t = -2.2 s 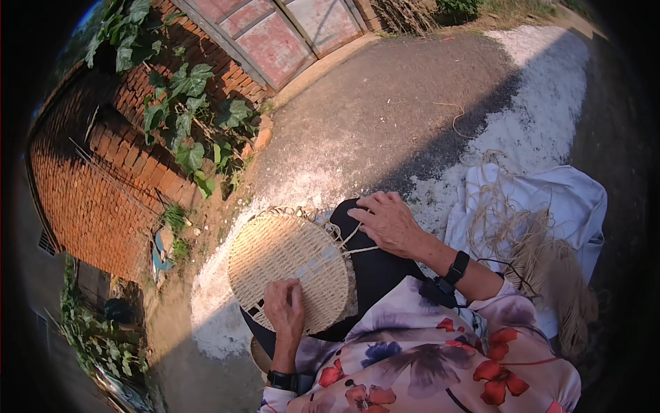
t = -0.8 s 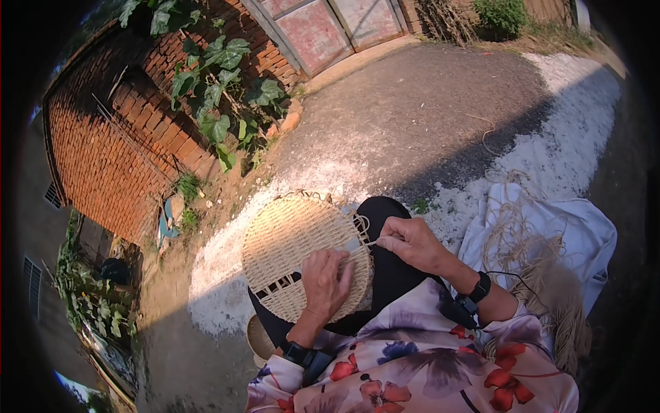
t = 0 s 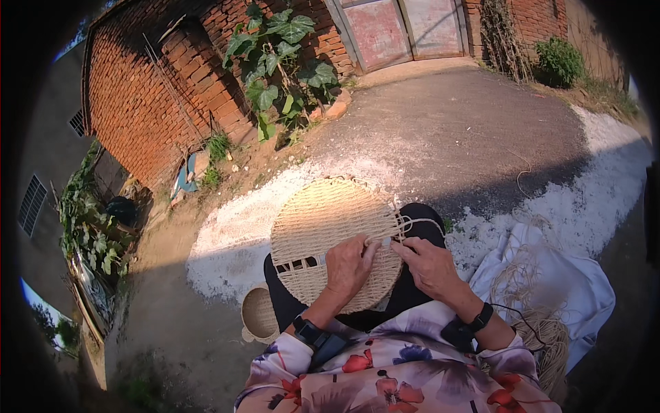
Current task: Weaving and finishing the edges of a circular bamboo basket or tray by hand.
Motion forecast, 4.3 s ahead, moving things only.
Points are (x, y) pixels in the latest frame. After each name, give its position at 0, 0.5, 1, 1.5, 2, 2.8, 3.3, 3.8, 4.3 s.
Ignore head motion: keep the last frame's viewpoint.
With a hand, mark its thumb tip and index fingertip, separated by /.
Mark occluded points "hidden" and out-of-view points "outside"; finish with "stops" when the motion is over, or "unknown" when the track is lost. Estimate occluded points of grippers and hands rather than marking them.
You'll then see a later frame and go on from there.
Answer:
beige weaving cord: (404, 227) (417, 244) (400, 247) (399, 237) (389, 243) (414, 241) (368, 243) (359, 256) (418, 241)
left hand: (377, 244)/(367, 245) (388, 247)/(388, 242) (386, 247)/(385, 243) (392, 247)/(392, 240) (377, 249)/(378, 244) (373, 252)/(367, 252) (342, 253)/(337, 260) (342, 245)/(345, 247) (353, 263)/(359, 234)
right hand: (411, 264)/(397, 244) (410, 266)/(403, 251) (410, 255)/(411, 250) (404, 244)/(410, 244) (398, 247)/(393, 245) (418, 276)/(416, 270) (398, 247)/(389, 235) (371, 262)/(364, 249) (368, 247)/(373, 245)

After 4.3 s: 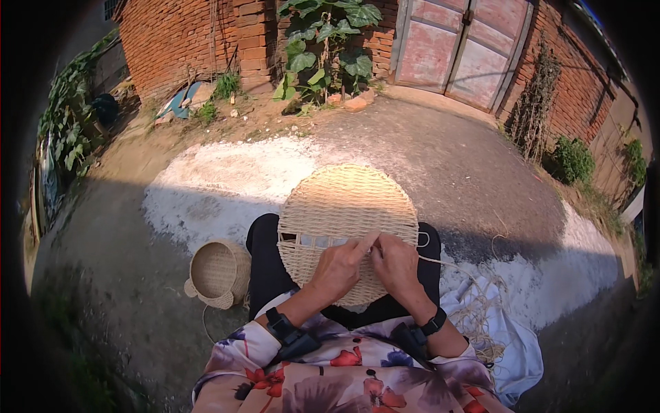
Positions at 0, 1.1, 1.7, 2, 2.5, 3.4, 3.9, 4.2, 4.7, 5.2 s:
beige weaving cord: (425, 259) (363, 244) (340, 251) (348, 250) (389, 252) (336, 243) (338, 252) (338, 253) (273, 238) (332, 290)
left hand: (354, 257)/(374, 232) (325, 248)/(326, 231) (325, 239)/(321, 228) (328, 241)/(329, 234) (326, 242)/(328, 236) (298, 236)/(293, 234) (310, 242)/(309, 238) (316, 248)/(314, 245) (249, 225)/(249, 220) (319, 326)/(335, 321)
right hand: (375, 248)/(379, 248) (405, 264)/(404, 257) (346, 258)/(345, 243) (358, 251)/(362, 247) (343, 247)/(343, 240) (366, 249)/(369, 228) (366, 252)/(363, 248) (366, 255)/(361, 252) (368, 261)/(363, 258) (324, 257)/(318, 262)

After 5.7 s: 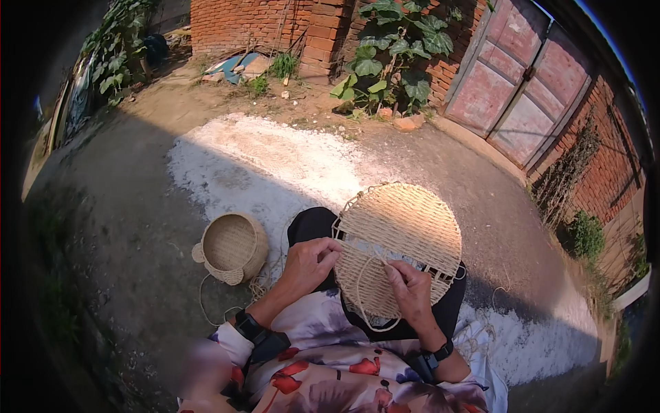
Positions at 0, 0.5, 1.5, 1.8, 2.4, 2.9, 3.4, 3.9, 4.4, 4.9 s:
beige weaving cord: (361, 299) (360, 303) (356, 302) (352, 303) (265, 227) (326, 239) (332, 236) (334, 222) (293, 236) (310, 223)
left hand: (338, 255)/(338, 250) (347, 258)/(337, 246) (345, 244)/(343, 243) (345, 240)/(341, 241) (186, 208)/(182, 207) (328, 247)/(327, 238) (326, 235)/(323, 235) (338, 231)/(333, 232) (336, 238)/(336, 232) (337, 237)/(342, 238)
right hand: (386, 270)/(385, 268) (392, 278)/(388, 283) (382, 275)/(383, 280) (377, 273)/(383, 279) (414, 281)/(415, 274) (393, 271)/(390, 258) (374, 261)/(367, 251) (389, 262)/(385, 252) (373, 253)/(369, 246) (353, 243)/(349, 240)

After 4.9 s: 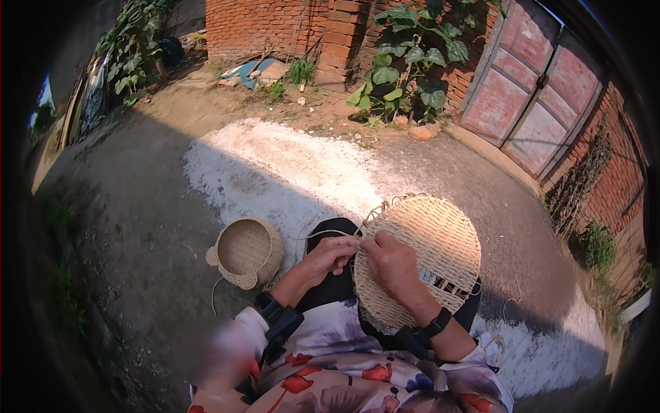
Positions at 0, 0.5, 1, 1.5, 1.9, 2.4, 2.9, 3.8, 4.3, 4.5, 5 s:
beige weaving cord: (330, 232) (339, 230) (344, 230) (365, 275) (349, 280) (351, 266) (273, 243) (371, 254) (358, 237) stops
left hand: (356, 247)/(360, 248) (347, 248)/(352, 249) (344, 246)/(349, 247) (358, 254)/(356, 252) (356, 244)/(354, 248) (351, 239)/(349, 247) (347, 231)/(347, 241) (355, 236)/(348, 225) (356, 238)/(350, 228) stops
right hand: (371, 254)/(368, 250) (346, 258)/(353, 244) (354, 262)/(365, 254) (378, 300)/(369, 301) (358, 315)/(362, 303) (358, 310)/(370, 306) (375, 352)/(362, 339) (384, 277)/(384, 271) (365, 245)/(370, 247) (362, 249)/(368, 249) (357, 253)/(362, 247)

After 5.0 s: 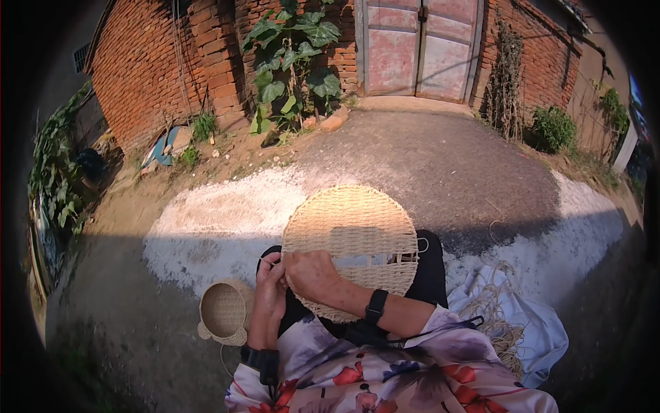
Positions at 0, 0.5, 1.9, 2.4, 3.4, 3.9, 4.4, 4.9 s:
beige weaving cord: (282, 259) (310, 272) (356, 231) (343, 252) (327, 280) (325, 265) (318, 260) (318, 286)
left hand: (283, 262)/(280, 255) (284, 263)/(281, 258) (307, 263)/(308, 259) (309, 268)/(310, 260) (312, 269)/(312, 267) (312, 265)/(314, 256) (314, 270)/(317, 243) (309, 270)/(304, 244)
right hand: (289, 273)/(292, 266) (328, 279)/(338, 277) (328, 251)/(325, 249) (322, 257)/(323, 255) (328, 236)/(352, 215) (337, 246)/(341, 231) (331, 262)/(331, 258) (318, 270)/(322, 264)

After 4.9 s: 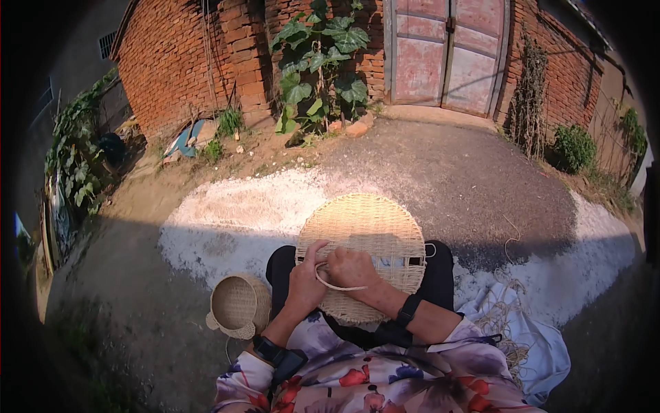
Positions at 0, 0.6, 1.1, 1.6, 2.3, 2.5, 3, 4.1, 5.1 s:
beige weaving cord: (332, 287) (323, 264) (383, 258) (426, 274) (335, 245) (371, 257) (359, 255) (424, 270) (423, 265)
left hand: (325, 271)/(322, 245) (309, 271)/(306, 249) (323, 266)/(319, 248) (415, 276)/(421, 268) (350, 265)/(353, 261) (357, 264)/(362, 257) (352, 264)/(364, 246) (348, 270)/(348, 265) (382, 267)/(387, 263)
right hand: (333, 271)/(338, 266) (343, 269)/(343, 258) (407, 253)/(409, 257) (435, 274)/(434, 267) (399, 282)/(396, 282) (386, 272)/(384, 269) (375, 267)/(373, 263) (440, 271)/(443, 275) (422, 278)/(420, 279)

